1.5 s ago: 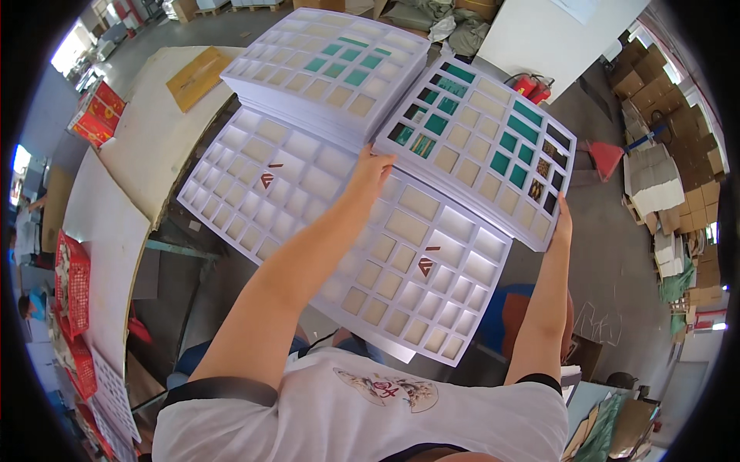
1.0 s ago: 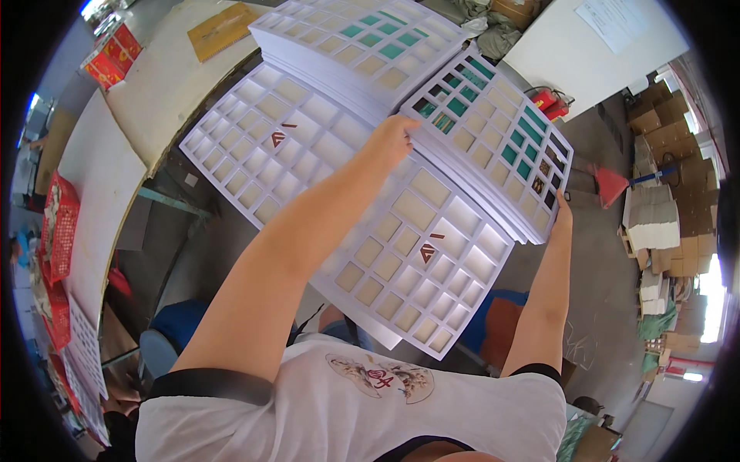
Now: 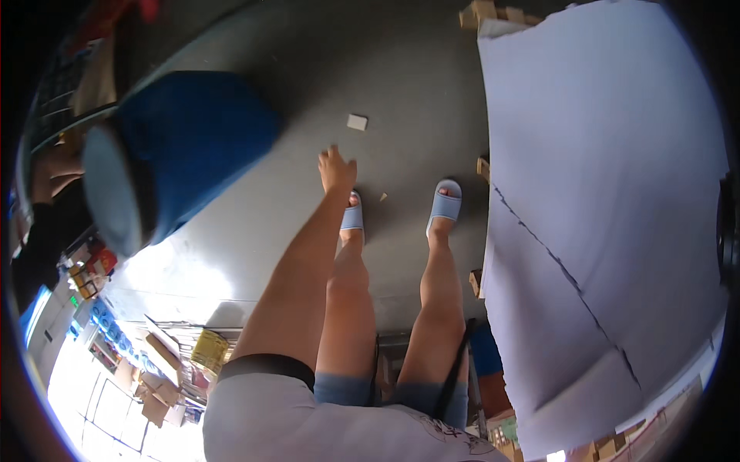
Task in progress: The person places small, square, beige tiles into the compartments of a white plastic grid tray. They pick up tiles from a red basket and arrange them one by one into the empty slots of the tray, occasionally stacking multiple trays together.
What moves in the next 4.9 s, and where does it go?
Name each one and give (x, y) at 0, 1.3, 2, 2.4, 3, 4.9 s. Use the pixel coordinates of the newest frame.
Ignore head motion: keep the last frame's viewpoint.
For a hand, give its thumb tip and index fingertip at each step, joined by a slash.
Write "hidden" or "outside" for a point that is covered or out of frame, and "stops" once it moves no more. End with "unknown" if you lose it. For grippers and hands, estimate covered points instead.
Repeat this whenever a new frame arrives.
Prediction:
small beige tile: (357, 121) hidden hidden hidden hidden (679, 391)
right hand: (600, 417)/(604, 411) (606, 393)/(613, 391) (613, 397)/(616, 395) (615, 390)/(615, 391) (616, 398)/(614, 398) unknown

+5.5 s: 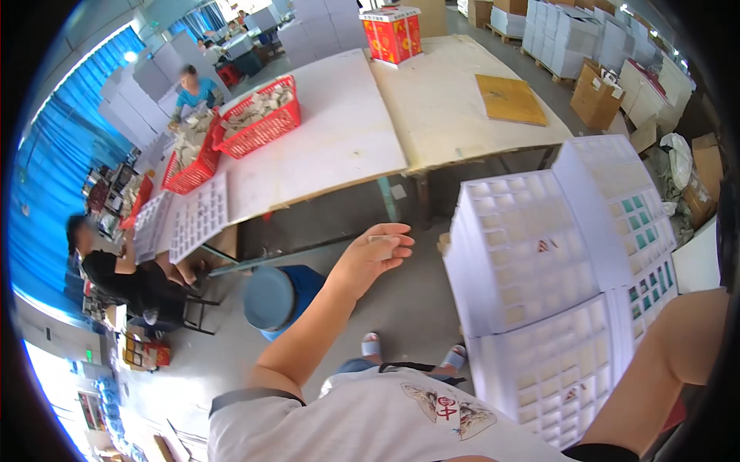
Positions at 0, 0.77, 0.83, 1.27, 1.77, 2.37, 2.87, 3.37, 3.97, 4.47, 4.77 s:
small beige tile: (382, 239) (247, 220) (248, 206) (229, 234) (213, 242) (175, 252) (183, 233) (182, 227) hidden hidden hidden
white grid tray: (199, 217) (199, 217) (199, 217) (199, 217) (199, 217) (218, 237) (221, 219) (217, 215) (218, 219) (231, 216) (240, 205)
left hand: (397, 241)/(407, 230) (240, 208)/(251, 204) (234, 205)/(246, 200) (222, 233)/(225, 231) (207, 243)/(209, 244) (171, 251)/(172, 253) (180, 231)/(182, 232) (188, 228)/(188, 228) (185, 234)/(186, 235) (195, 225)/(196, 226) (206, 206)/(206, 208)
right hand: (639, 134)/(613, 89) (284, 7)/(286, 5) (283, 6)/(285, 5) (291, 64)/(289, 67) (269, 126)/(268, 119) (242, 142)/(246, 133) (240, 147)/(242, 134) (246, 150)/(247, 137) (244, 130)/(251, 114) (257, 135)/(262, 124) (256, 133)/(261, 120)

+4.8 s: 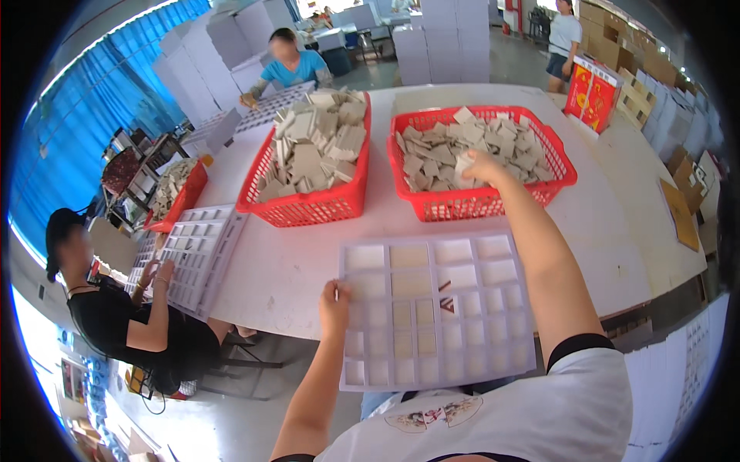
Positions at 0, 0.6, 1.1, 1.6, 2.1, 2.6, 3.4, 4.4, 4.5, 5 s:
white grid tray: (437, 312) (285, 314) (259, 300) (299, 302) (356, 313) stops
handful of beige tiles: (466, 166) (530, 194) (556, 249) (552, 267) (448, 313) (422, 353) (397, 398) (420, 395) (424, 397) (438, 395)
small beige tile: hidden hidden hidden hidden hidden hidden (427, 339) (444, 342) stops
small beige tile: hidden hidden hidden hidden hidden hidden hidden hidden (440, 392) (463, 353)
left hand: (342, 288)/(340, 288) (201, 289)/(201, 291) (182, 256)/(181, 259) (230, 260)/(229, 262) (415, 305)/(436, 300) (413, 335)/(432, 328) (380, 388)/(406, 381) (416, 382)/(439, 374) (421, 385)/(442, 377) (438, 388)/(458, 383)
right hand: (462, 176)/(464, 154) (532, 192)/(534, 168) (554, 251)/(558, 224) (551, 272)/(555, 243) (452, 326)/(452, 299) (428, 359)/(419, 343) (433, 339)/(436, 330) (436, 401)/(438, 376) (439, 400)/(442, 377) (468, 351)/(465, 340)

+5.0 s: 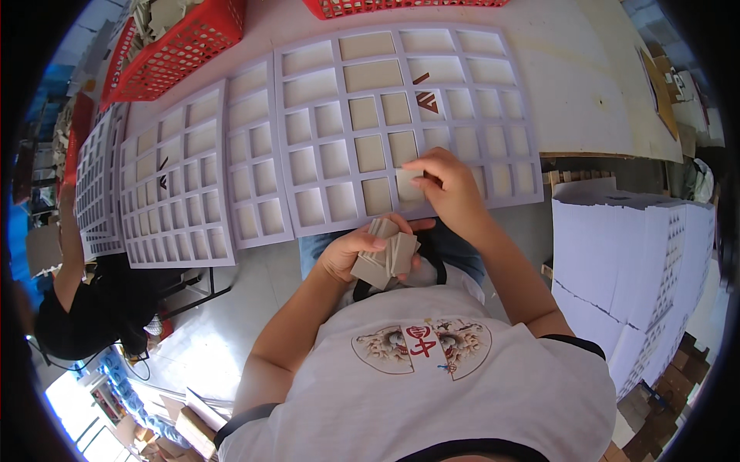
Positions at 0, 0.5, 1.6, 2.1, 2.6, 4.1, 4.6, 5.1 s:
handful of beige tiles: (384, 253) (390, 225) (409, 224) (412, 222) (429, 223) (441, 220) (438, 221) (446, 230)
small beige tile: (409, 184) (410, 162) stops
small beige tile: hidden hidden hidden (442, 213) (474, 149) stops
small beige tile: hidden hidden hidden hidden hidden (485, 172) (472, 166) (504, 155)
left hand: (381, 245)/(410, 231) (388, 218)/(412, 201) (405, 207)/(438, 199) (406, 201)/(435, 190) (431, 201)/(456, 197) (444, 200)/(470, 197) (441, 200)/(463, 197) (466, 233)/(477, 215)
right hand: (417, 181)/(409, 165) (423, 182)/(417, 160) (454, 155)/(447, 144) (442, 224)/(446, 194) (479, 143)/(478, 138) (511, 162)/(505, 149) (472, 183)/(473, 160) (506, 170)/(512, 150)

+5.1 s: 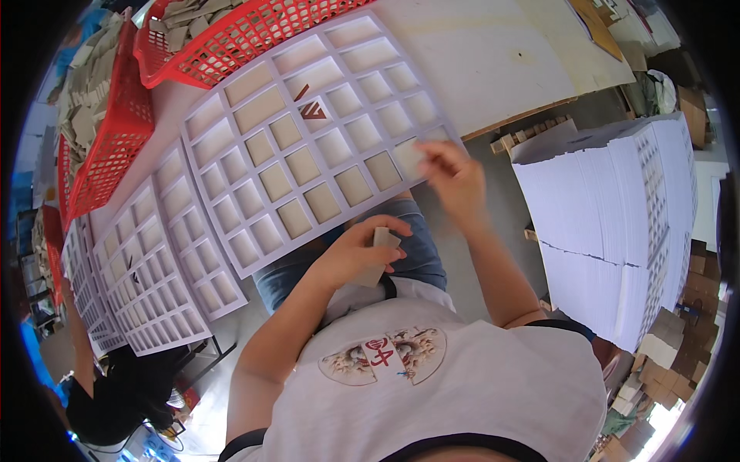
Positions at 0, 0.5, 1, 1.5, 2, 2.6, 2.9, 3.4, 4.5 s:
white grid tray: (306, 133) (306, 133) (307, 132) (289, 140) (289, 140) (289, 140) hidden hidden hidden
white grid tray: (139, 277) (139, 277) (139, 277) (139, 277) (136, 276) (308, 145) (316, 123) (305, 129) (305, 129)
handful of beige tiles: (376, 254) (427, 184) (294, 289) (204, 373) (192, 382) (227, 322) (288, 264) (306, 274) (314, 290)
small beige tile: (409, 158) (439, 141) (438, 142) (416, 154) (416, 154) hidden hidden hidden hidden
left hand: (395, 252)/(407, 227) (432, 197)/(413, 146) (295, 298)/(307, 250) (185, 363)/(188, 354) (173, 383)/(174, 344) (194, 317)/(219, 275) (260, 239)/(296, 218) (281, 248)/(312, 221) (289, 259)/(325, 253)
right hand: (425, 169)/(425, 146) (449, 150)/(452, 141) (441, 160)/(445, 136) (329, 181)/(319, 157) (175, 305)/(177, 280) (459, 118)/(443, 96) (459, 102)/(445, 83) (306, 279)/(290, 243) (309, 289)/(298, 264)

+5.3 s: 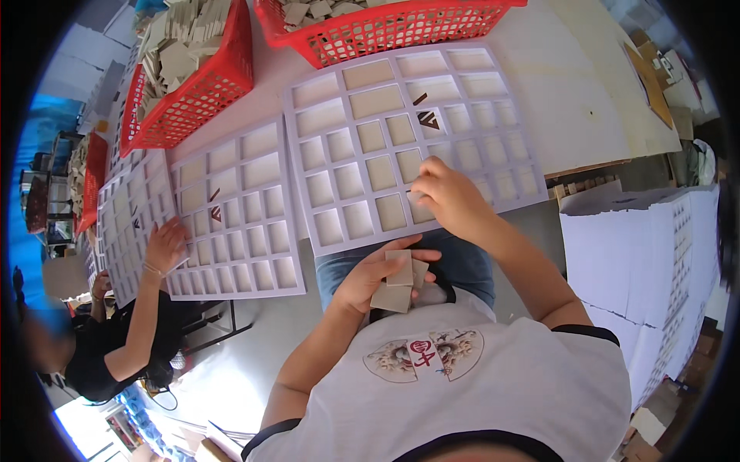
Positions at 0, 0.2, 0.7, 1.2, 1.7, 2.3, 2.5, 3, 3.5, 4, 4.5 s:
handful of beige tiles: (399, 281) (400, 280) (424, 281) (429, 269) (420, 279) (428, 261) (417, 236) (437, 258) (435, 241) (444, 239) (448, 227)
left hand: (403, 257)/(423, 241) (401, 244)/(426, 243) (434, 250)/(453, 240) (436, 261)/(452, 232) (432, 256)/(444, 235) (423, 232)/(450, 236) (404, 209)/(437, 208) (433, 233)/(452, 229) (427, 225)/(441, 217) (439, 224)/(444, 215) (452, 223)/(455, 207)
right hand: (424, 200)/(413, 192) (427, 236)/(421, 220) (457, 188)/(456, 181) (454, 211)/(450, 197) (433, 304)/(431, 278) (449, 285)/(440, 272) (444, 264)/(434, 247) (478, 200)/(489, 186) (477, 211)/(482, 198) (466, 241)/(468, 218) (485, 225)/(486, 203)

